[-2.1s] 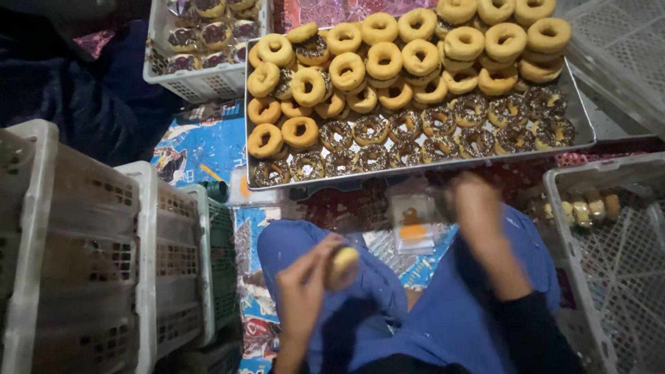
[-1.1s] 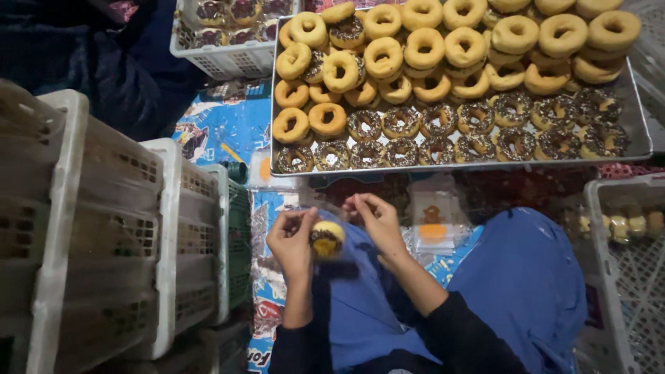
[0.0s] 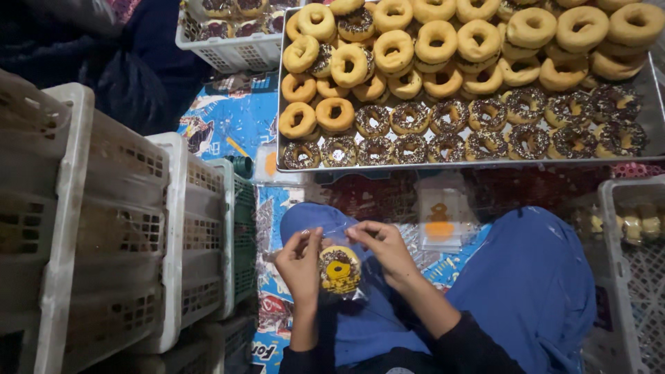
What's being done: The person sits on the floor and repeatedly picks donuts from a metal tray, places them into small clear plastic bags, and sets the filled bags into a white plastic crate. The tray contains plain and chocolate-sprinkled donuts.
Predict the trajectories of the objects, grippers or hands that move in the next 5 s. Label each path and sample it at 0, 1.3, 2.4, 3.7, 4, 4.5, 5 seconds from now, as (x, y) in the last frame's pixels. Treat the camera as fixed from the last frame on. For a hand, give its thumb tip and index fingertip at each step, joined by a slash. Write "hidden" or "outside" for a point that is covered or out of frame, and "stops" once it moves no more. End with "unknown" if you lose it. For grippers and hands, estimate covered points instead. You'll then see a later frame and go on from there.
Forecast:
chocolate-sprinkled donut: (335, 114) (335, 114) (335, 114) (382, 254) (396, 283) (330, 250) (361, 259)
small clear printed plastic bag: hidden hidden (336, 194) (378, 248) (394, 276) (328, 249) (363, 259)
left hand: (319, 232)/(319, 231) (377, 206)/(373, 197) (313, 186)/(329, 182) (346, 208)/(340, 190) (379, 244)/(387, 237) (312, 228)/(312, 203) (343, 225)/(350, 226)
right hand: (354, 232)/(349, 232) (436, 207)/(447, 189) (361, 200)/(356, 186) (380, 237)/(370, 218) (387, 249)/(378, 227) (494, 202)/(503, 170) (371, 242)/(361, 230)

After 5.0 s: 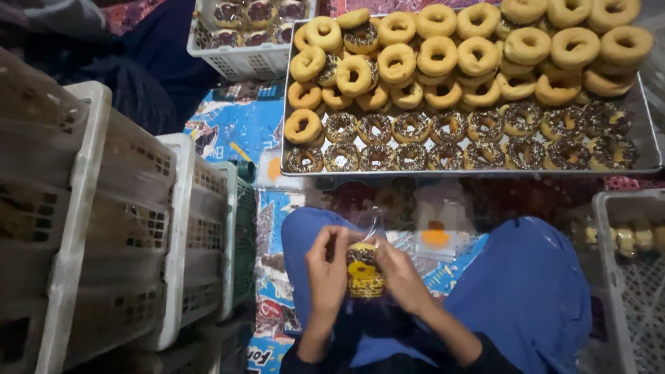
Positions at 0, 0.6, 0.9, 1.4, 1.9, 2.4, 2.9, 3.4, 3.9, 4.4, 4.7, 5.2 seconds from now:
chocolate-sprinkled donut: (363, 264) (332, 261) (331, 255) (345, 234) hidden hidden hidden hidden hidden hidden hidden hidden
small clear printed plastic bag: (365, 264) (333, 261) (333, 254) (343, 239) hidden hidden hidden hidden hidden hidden hidden hidden
chocolate-sprinkled donut: (303, 126) (303, 126) (303, 126) (303, 126) (303, 126) (303, 126) (295, 127) (331, 160) (340, 223) (331, 228) (354, 224) (420, 312)
small clear printed plastic bag: hidden hidden hidden hidden hidden (450, 217) (263, 216) (278, 201) (324, 205) (334, 229) (360, 234) (420, 302)
left hand: (346, 229)/(352, 231) (314, 230)/(315, 229) (309, 219)/(312, 223) (330, 239)/(326, 244) (390, 223)/(377, 218) (469, 239)/(475, 237) (238, 213)/(247, 207) (259, 202)/(270, 192) (303, 213)/(304, 177) (314, 228)/(333, 195) (338, 221)/(355, 203) (405, 273)/(413, 262)
right hand: (373, 247)/(362, 235) (339, 243)/(341, 221) (341, 215)/(343, 222) (403, 239)/(407, 237) (435, 221)/(438, 203) (460, 252)/(459, 241) (294, 152)/(290, 130) (335, 181)/(343, 122) (356, 242)/(394, 183) (363, 246)/(373, 200) (384, 268)/(383, 266) (407, 267)/(411, 243)

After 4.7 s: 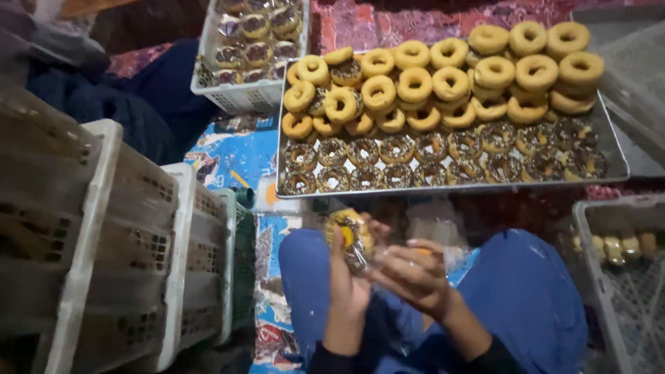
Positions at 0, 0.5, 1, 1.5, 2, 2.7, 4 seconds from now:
chocolate-sprinkled donut: (348, 235) (408, 315) (361, 284) (370, 264) (336, 236) hidden hidden
small clear printed plastic bag: (352, 242) (410, 304) (359, 275) (367, 259) (336, 235) hidden hidden
left hand: (332, 232)/(348, 215) (397, 279)/(404, 269) (355, 263)/(365, 251) (337, 253)/(338, 232) (317, 241)/(317, 244) (367, 233)/(357, 236) (506, 262)/(489, 230)
right hand: (374, 272)/(372, 269) (393, 269)/(396, 246) (455, 225)/(463, 224) (361, 265)/(363, 232) (359, 236)/(356, 241) (430, 238)/(431, 221) outside

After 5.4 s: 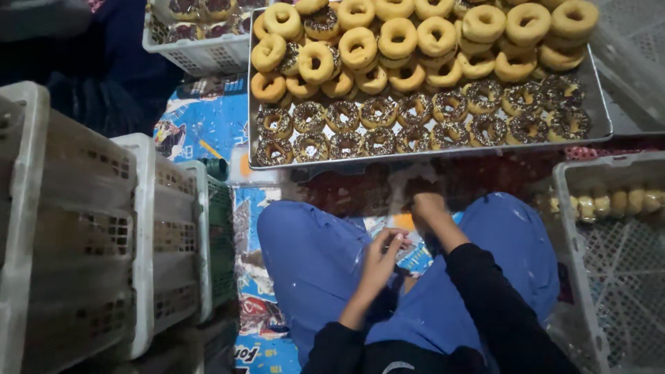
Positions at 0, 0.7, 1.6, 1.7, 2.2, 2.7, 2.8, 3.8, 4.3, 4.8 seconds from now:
chocolate-sprinkled donut: (377, 112) (377, 112) (373, 110) (368, 154) (355, 196) (373, 205) (382, 199) (369, 238) (387, 288) (337, 216)
small clear printed plastic bag: hidden (453, 198) (303, 175) (311, 182) (319, 189) (322, 203) (327, 203) (366, 235) (386, 283) (333, 217)
left hand: (399, 237)/(404, 235) (457, 240)/(462, 223) (277, 181)/(290, 172) (289, 182)/(298, 175) (294, 195)/(307, 182) (295, 201)/(307, 186) (298, 201)/(312, 188) (341, 208)/(335, 194) (375, 257)/(381, 257) (310, 229)/(304, 204)
right hand: (403, 211)/(411, 185) (436, 228)/(445, 201) (361, 130)/(385, 87) (363, 175)/(398, 120) (356, 216)/(382, 184) (372, 225)/(400, 188) (382, 220)/(414, 186) (381, 243)/(372, 227) (383, 263)/(372, 241) (390, 234)/(386, 185)

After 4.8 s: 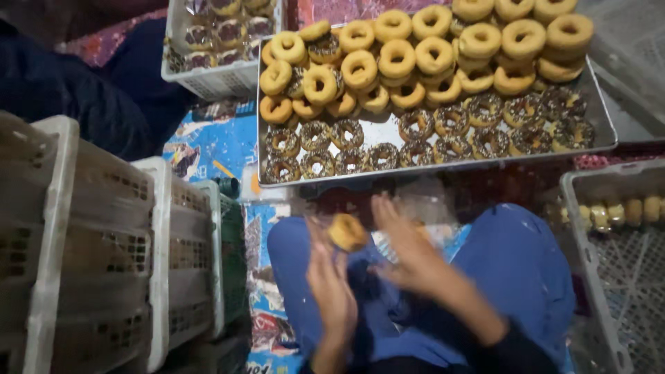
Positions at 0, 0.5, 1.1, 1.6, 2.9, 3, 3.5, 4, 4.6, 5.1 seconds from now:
chocolate-sprinkled donut: (347, 233) (349, 279) (341, 238) hidden hidden hidden hidden hidden hidden hidden
small clear printed plastic bag: (344, 234) (350, 273) (340, 241) hidden hidden hidden hidden hidden hidden hidden
small clear printed plastic bag: hidden hidden hidden hidden (417, 230) (417, 230) (412, 247) (414, 256) (308, 213) (281, 188)
left hand: (322, 246)/(316, 222) (324, 235)/(328, 239) (325, 241)/(321, 248) (402, 240)/(392, 228) (410, 217)/(417, 224) (408, 218)/(416, 226) (394, 221)/(401, 226) (395, 235)/(404, 246) (279, 201)/(294, 196) (254, 193)/(269, 183)
right hand: (401, 250)/(394, 202) (357, 241)/(354, 241) (415, 226)/(418, 224) (410, 235)/(420, 205) (422, 237)/(424, 222) (420, 235)/(421, 221) (421, 245)/(421, 229) (410, 271)/(409, 256) (340, 221)/(339, 203) (339, 158)/(357, 105)

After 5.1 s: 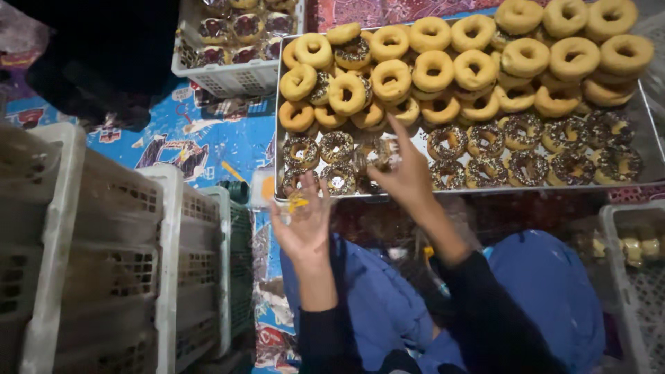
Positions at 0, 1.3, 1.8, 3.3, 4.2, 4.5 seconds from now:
chocolate-sprinkled donut: (378, 156) (415, 338) (384, 268) hidden hidden hidden
small clear printed plastic bag: (300, 199) (418, 339) (383, 274) hidden hidden hidden
left hand: (271, 204)/(287, 193) (404, 309)/(402, 312) (367, 303)/(335, 265) (377, 244)/(364, 239) (427, 286)/(413, 262) (414, 279)/(402, 259)
right hand: (367, 174)/(392, 118) (427, 324)/(416, 303) (404, 297)/(404, 245) (424, 252)/(428, 230) (415, 258)/(434, 256) (412, 258)/(425, 256)

